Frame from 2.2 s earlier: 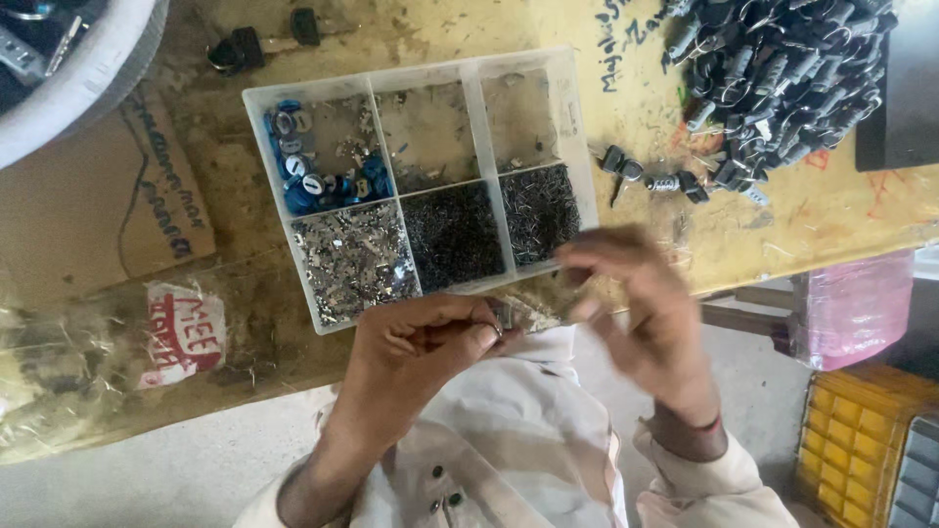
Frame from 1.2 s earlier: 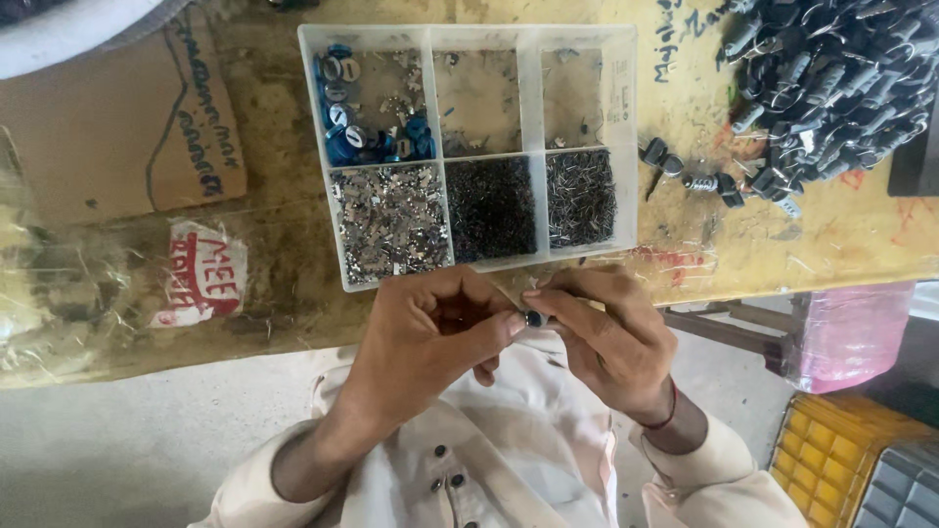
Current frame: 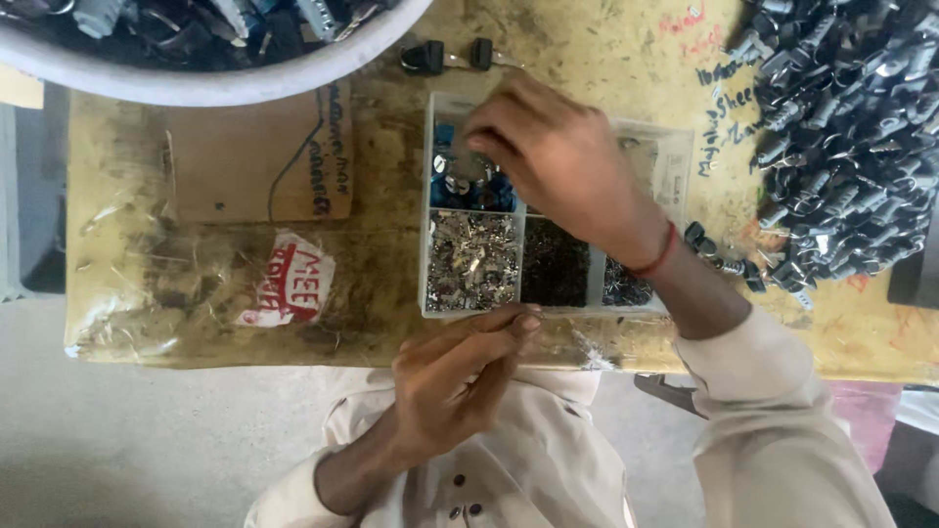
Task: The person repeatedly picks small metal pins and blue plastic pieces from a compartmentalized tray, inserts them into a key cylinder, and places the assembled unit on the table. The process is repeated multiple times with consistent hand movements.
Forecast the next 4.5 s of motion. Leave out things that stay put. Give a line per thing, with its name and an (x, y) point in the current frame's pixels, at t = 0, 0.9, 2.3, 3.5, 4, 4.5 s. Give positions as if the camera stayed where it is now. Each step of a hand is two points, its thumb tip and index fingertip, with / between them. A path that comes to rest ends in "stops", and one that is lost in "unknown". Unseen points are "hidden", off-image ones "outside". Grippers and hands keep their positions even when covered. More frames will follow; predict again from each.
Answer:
grey lock cylinder: (528, 312) (551, 338) hidden hidden hidden hidden
left hand: (513, 342)/(521, 329) (551, 365)/(553, 342) (535, 358)/(556, 313) (476, 303)/(474, 286) (546, 307)/(560, 285) (537, 298)/(546, 276)
right hand: (482, 144)/(486, 132) (568, 342)/(578, 316) (579, 356)/(574, 290) (544, 279)/(547, 262) (571, 297)/(559, 296) (576, 287)/(570, 286)

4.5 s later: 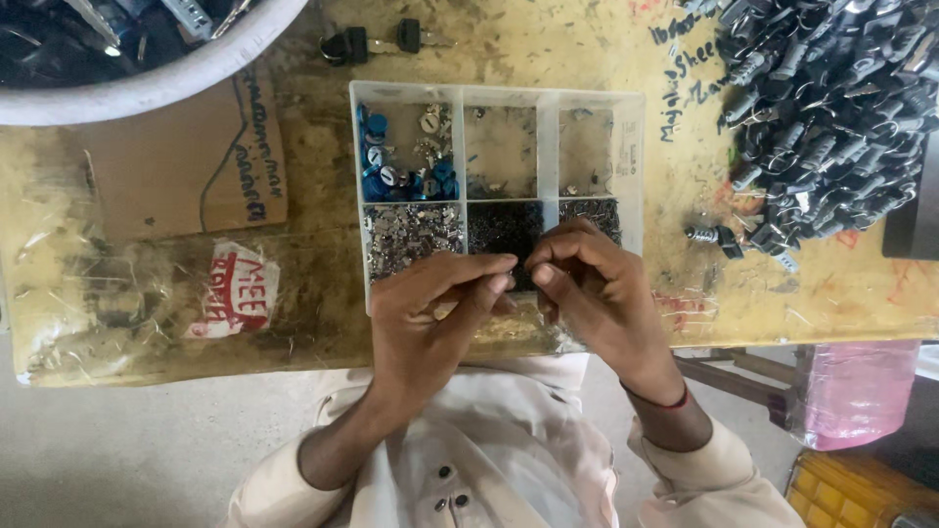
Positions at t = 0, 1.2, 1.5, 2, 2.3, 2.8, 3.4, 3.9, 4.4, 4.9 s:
grey lock cylinder: (703, 233) (703, 233) (703, 233) (703, 233) (703, 233) (703, 233) (703, 233) (712, 238) (565, 340) (547, 332)
black-headed keys on a ring: (729, 242) (729, 242) (729, 242) (729, 242) (729, 242) (729, 242) (729, 242) (734, 251) (588, 353) (627, 293)
small silver metal piece: (514, 273) (525, 289) (525, 291) (527, 298) (528, 312) (537, 319) (526, 330) (509, 350) (556, 351) (539, 340)
left hand: (497, 284)/(504, 261) (516, 296)/(520, 287) (512, 301)/(519, 289) (513, 299)/(526, 292) (512, 315)/(525, 305) (521, 322)/(531, 306) (522, 336)/(527, 324) (499, 349)/(509, 352) (551, 356)/(555, 352) (526, 340)/(540, 318)
right hand: (540, 269)/(535, 269) (616, 248)/(618, 236) (622, 243)/(627, 236) (539, 308)/(552, 293) (538, 324)/(547, 305) (551, 326)/(555, 315) (527, 341)/(542, 324) (713, 256)/(719, 223) (574, 362)/(583, 332) (587, 345)/(578, 323)

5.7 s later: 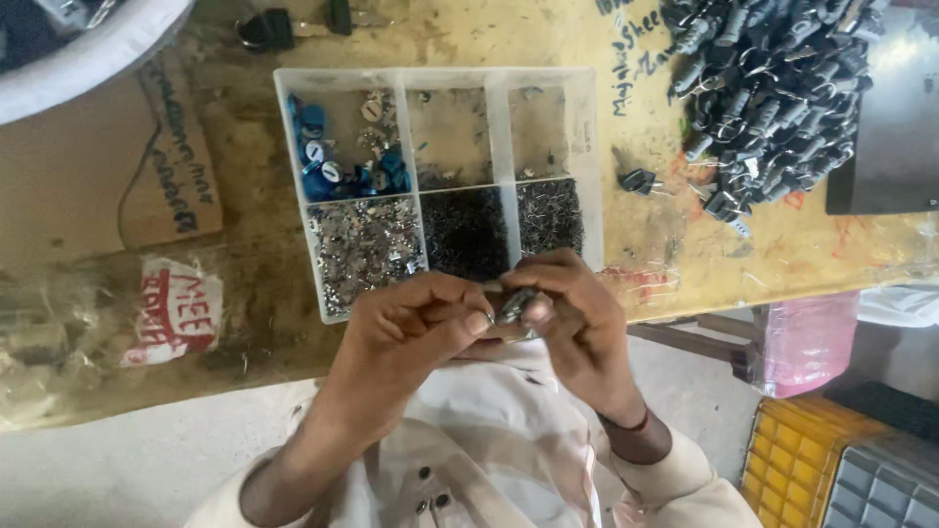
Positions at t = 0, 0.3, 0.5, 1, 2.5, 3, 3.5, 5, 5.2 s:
grey lock cylinder: (515, 305) (509, 286) (498, 305) (495, 329) (465, 297) (471, 295) (478, 294) hidden hidden
left hand: (469, 315)/(486, 302) (466, 316)/(482, 311) (461, 325)/(473, 324) (483, 334)/(481, 330) (465, 325)/(464, 305) (473, 339)/(479, 309) (462, 309)/(473, 274) (402, 303)/(402, 283) (382, 287)/(375, 269)
right hand: (532, 299)/(511, 275) (553, 291)/(511, 261) (524, 305)/(493, 276) (516, 312)/(512, 298) (522, 297)/(495, 277) (482, 342)/(493, 286) (629, 176)/(647, 158) (658, 147)/(662, 27) (477, 285)/(467, 258)

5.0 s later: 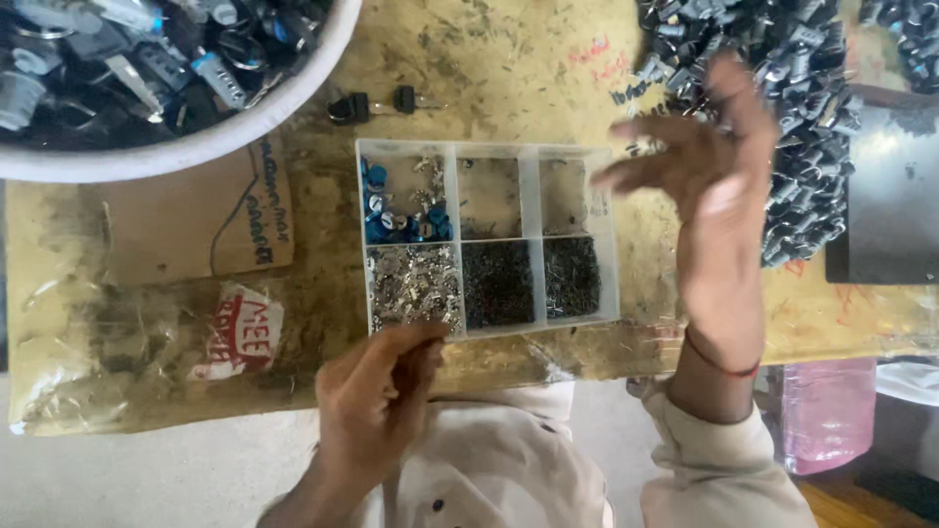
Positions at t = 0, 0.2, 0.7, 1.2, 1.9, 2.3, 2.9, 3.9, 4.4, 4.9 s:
small silver metal piece: hidden hidden hidden hidden (513, 348) (516, 362) (501, 354) (465, 308) (432, 299) (454, 307)
left hand: (433, 345)/(435, 327) (414, 330)/(409, 314) (420, 328)/(413, 315) (433, 334)/(433, 317) (496, 356)/(508, 334) (501, 367)/(511, 335) (490, 361)/(499, 347) (453, 315)/(462, 303) (422, 302)/(430, 292) (441, 310)/(448, 295)
right hand: (665, 220)/(665, 130) (502, 332)/(493, 307) (498, 304)/(500, 290) (514, 303)/(515, 288) (533, 356)/(518, 354) (524, 367)/(523, 352) (581, 302)/(583, 278) (595, 315)/(605, 300) (500, 328)/(501, 310) (511, 314)/(510, 294)

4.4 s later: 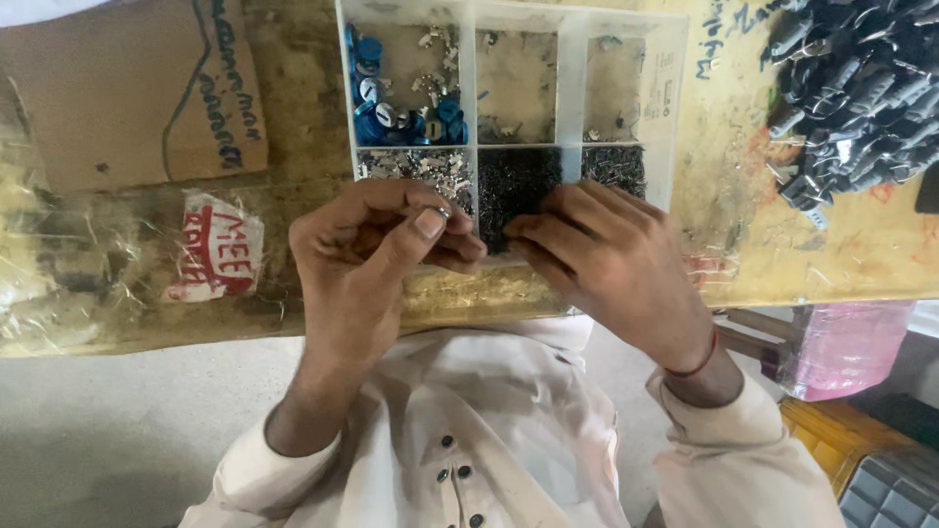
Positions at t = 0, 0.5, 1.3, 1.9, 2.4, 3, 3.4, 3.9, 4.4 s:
small silver metal piece: (442, 213) (468, 224) (495, 236) (498, 234) (498, 234) (530, 251) (542, 265) (538, 270) (537, 280)
left hand: (430, 216)/(439, 205) (453, 227)/(462, 209) (480, 241)/(490, 232) (480, 239)/(490, 227) (481, 242)/(491, 232) (512, 259)/(523, 244) (519, 273)/(531, 252) (520, 274)/(528, 252) (519, 287)/(527, 269)
right hand: (522, 250)/(525, 229) (535, 234)/(537, 211) (574, 231)/(576, 220) (557, 228)/(552, 215) (575, 218)/(583, 206) (543, 251)/(573, 242) (564, 260)/(565, 254) (563, 267)/(563, 261) (547, 281)/(575, 258)

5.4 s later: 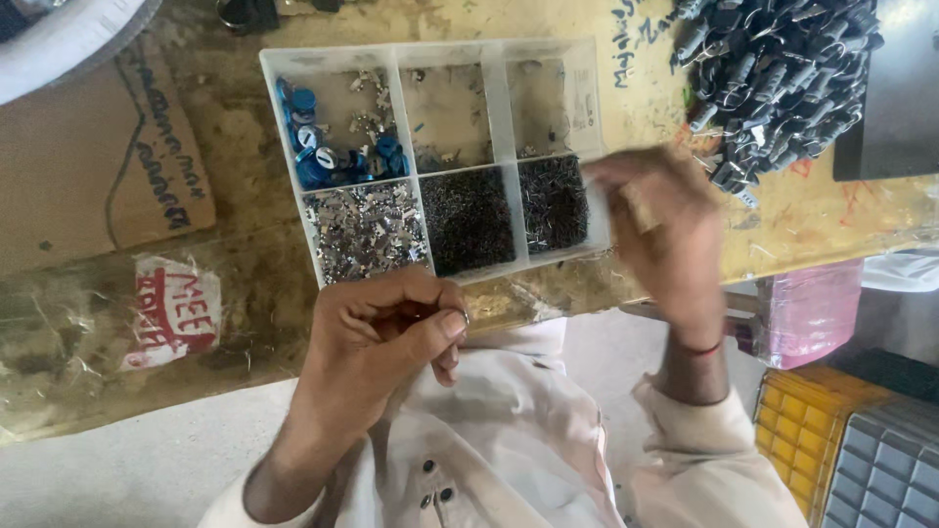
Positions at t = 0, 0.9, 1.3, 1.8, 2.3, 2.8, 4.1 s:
grey lock cylinder: hidden (606, 255) (515, 305) (515, 311) (503, 299) (517, 290) (516, 323)
black-headed keys on a ring: hidden (629, 255) (546, 309) (544, 315) (637, 152) (626, 159) (626, 159)
small silver metal piece: (464, 315) (514, 297) (506, 315) (510, 320) (501, 303) (491, 285) (505, 323)
left hand: (453, 322)/(463, 316) (494, 305)/(506, 289) (493, 322)/(501, 301) (495, 320)/(500, 298) (479, 311)/(488, 288) (472, 287)/(485, 281) (503, 334)/(487, 342)
right hand: (604, 185)/(590, 177) (620, 253)/(602, 229) (543, 309)/(547, 283) (556, 311)/(539, 284) (618, 178)/(627, 127) (545, 285)/(535, 260) (522, 315)/(517, 305)

